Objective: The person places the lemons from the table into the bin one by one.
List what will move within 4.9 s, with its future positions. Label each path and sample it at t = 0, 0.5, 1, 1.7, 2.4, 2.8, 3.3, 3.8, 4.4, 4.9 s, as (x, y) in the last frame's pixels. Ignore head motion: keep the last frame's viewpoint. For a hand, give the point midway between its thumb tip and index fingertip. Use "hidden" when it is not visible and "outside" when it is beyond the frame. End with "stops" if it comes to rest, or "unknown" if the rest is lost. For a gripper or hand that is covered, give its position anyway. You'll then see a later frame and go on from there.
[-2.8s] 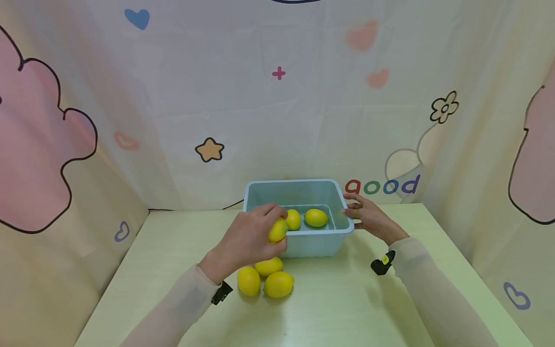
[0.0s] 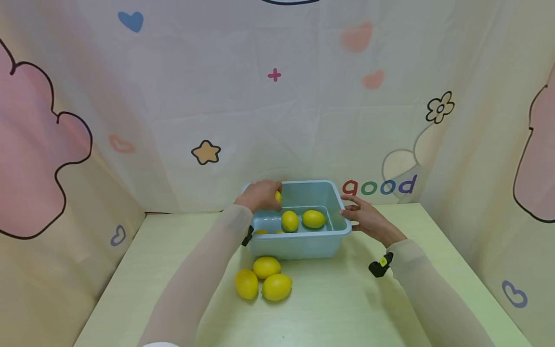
yellow lemon: (276, 198) (272, 223) stops
left hand: (284, 199) (286, 203) (285, 200) (280, 200) (279, 214) (280, 231) (283, 262) (288, 275) (291, 282) (289, 283)

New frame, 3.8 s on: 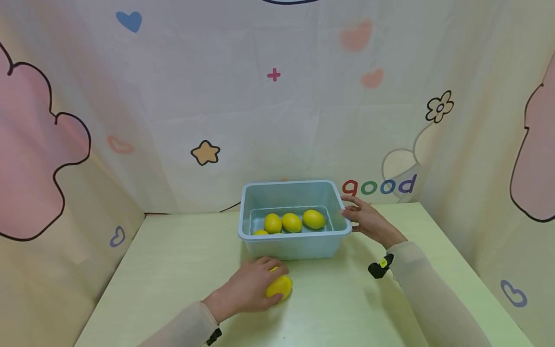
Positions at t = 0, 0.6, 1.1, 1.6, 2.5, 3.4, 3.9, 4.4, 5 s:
yellow lemon: (278, 286) (278, 286) (279, 289) (284, 297) (284, 296) (283, 282) (281, 263) (281, 247) (276, 225)
left hand: (288, 276) (291, 283) (289, 283) (293, 292) (294, 294) (293, 280) (291, 261) (292, 244) (289, 224)

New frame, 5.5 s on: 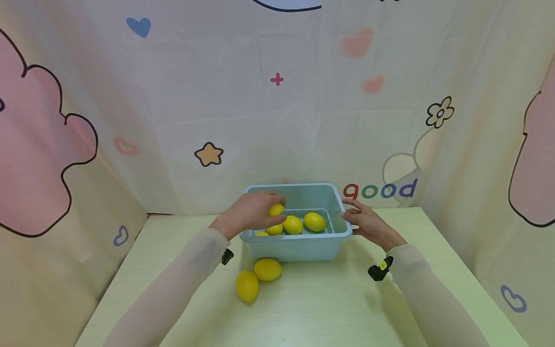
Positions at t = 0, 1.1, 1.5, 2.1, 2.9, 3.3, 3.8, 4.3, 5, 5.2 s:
yellow lemon: (274, 209) (266, 193) (259, 202) (262, 221) stops
left hand: (287, 211) (280, 196) (277, 201) (277, 199) (275, 200) (275, 207) (277, 222) (274, 236) (272, 258) (271, 264)

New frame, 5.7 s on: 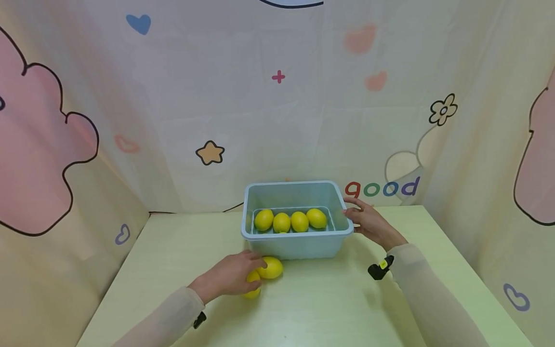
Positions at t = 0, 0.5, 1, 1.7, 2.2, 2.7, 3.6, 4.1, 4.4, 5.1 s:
yellow lemon: (251, 284) (250, 284) (252, 287) (252, 291) (252, 294) (252, 297) (255, 278) (253, 260) (252, 256) (263, 222)
left hand: (267, 269) (266, 269) (267, 275) (267, 291) (262, 294) (261, 297) (266, 278) (263, 260) (264, 255) (277, 225)

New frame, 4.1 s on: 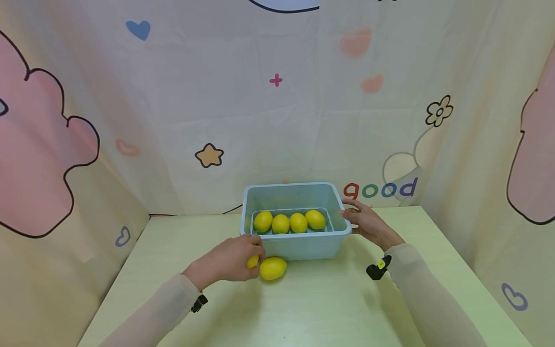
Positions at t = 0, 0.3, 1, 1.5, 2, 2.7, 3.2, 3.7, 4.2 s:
yellow lemon: (251, 260) (249, 256) (255, 223) (264, 208) (270, 192) (272, 191) (266, 196) (276, 232) (276, 232)
left hand: (262, 261) (262, 256) (275, 226) (280, 209) (285, 195) (286, 189) (283, 193) stops

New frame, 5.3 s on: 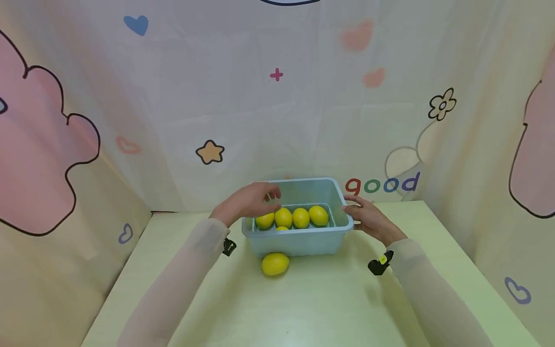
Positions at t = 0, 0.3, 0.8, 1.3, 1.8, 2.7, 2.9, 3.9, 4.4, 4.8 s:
yellow lemon: (275, 264) (275, 264) (275, 264) (275, 264) (275, 264) (275, 264) (277, 266) (277, 269) (277, 273) (279, 280)
left hand: (284, 202) (285, 204) (285, 215) (285, 217) (285, 232) (287, 257) (286, 258) (285, 264) (285, 265) (290, 271)

